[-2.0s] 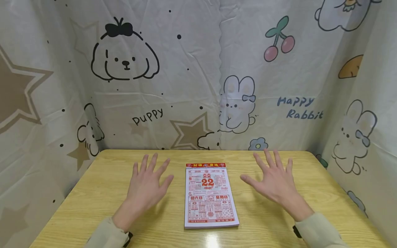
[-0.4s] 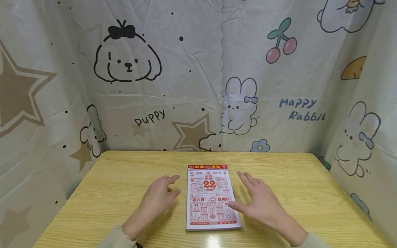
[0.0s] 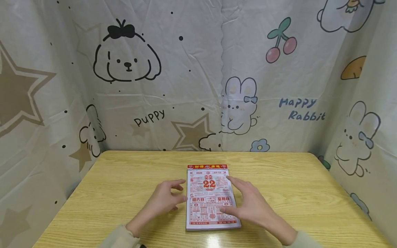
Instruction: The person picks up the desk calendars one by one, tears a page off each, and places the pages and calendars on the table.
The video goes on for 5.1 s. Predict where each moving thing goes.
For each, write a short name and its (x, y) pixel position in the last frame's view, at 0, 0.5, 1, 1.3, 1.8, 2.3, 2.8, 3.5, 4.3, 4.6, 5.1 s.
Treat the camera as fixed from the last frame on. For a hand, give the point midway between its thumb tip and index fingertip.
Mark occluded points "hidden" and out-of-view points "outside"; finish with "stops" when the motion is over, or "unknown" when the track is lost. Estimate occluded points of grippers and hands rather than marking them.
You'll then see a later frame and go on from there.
red-printed calendar page numbered 22: (212, 196) (212, 196) (212, 196) (212, 196) (211, 197) (211, 197) (211, 197) (211, 190) (212, 186) (212, 184) (215, 188)
left hand: (187, 188) (187, 191) (187, 192) (187, 192) stops
right hand: (222, 189) (216, 192) (209, 196) (206, 199) (204, 202) (204, 203) (204, 203) (212, 186) (208, 193) (211, 192) (217, 184)

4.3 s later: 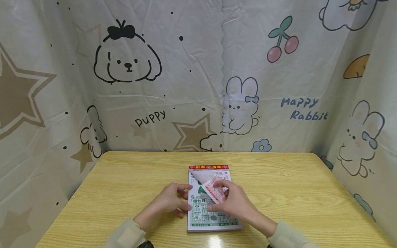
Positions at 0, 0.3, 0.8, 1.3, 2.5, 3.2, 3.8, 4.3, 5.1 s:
red-printed calendar page numbered 22: (213, 187) (214, 185) (216, 189) (222, 186) (224, 187) stops
right hand: (209, 194) (212, 193) (218, 185) (228, 178) (235, 175) (236, 176) (236, 178) (238, 179) (240, 180)

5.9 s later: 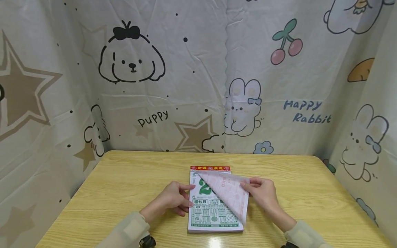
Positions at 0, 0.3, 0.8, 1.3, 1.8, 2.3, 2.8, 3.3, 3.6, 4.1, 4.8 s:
red-printed calendar page numbered 22: (228, 190) (228, 190) (228, 190) (228, 190) (231, 189) (233, 189) (236, 190) (237, 190) (237, 190) (240, 190) (241, 188)
right hand: (242, 181) (242, 181) (242, 182) (241, 184) (245, 184) (247, 183) (251, 184) (254, 184) (254, 183) (257, 183) (259, 183)

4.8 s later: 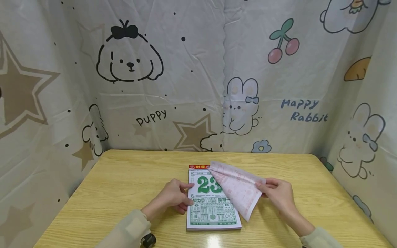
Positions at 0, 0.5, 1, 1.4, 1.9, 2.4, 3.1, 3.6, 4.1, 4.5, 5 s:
red-printed calendar page numbered 22: (239, 187) (242, 187) (244, 188) (246, 188) (247, 189) (248, 190) (251, 190) (252, 190) (254, 189) (258, 187) (259, 178)
right hand: (257, 181) (261, 182) (263, 180) (265, 180) (266, 180) (267, 182) (271, 181) (271, 180) (275, 180) (277, 180) (281, 180)

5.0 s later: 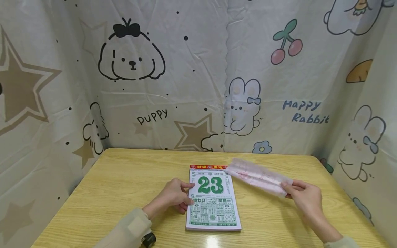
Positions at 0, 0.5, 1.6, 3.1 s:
red-printed calendar page numbered 22: (259, 178) (263, 178) (287, 176) (266, 200)
right hand: (282, 182) (289, 181) (310, 175) (259, 194)

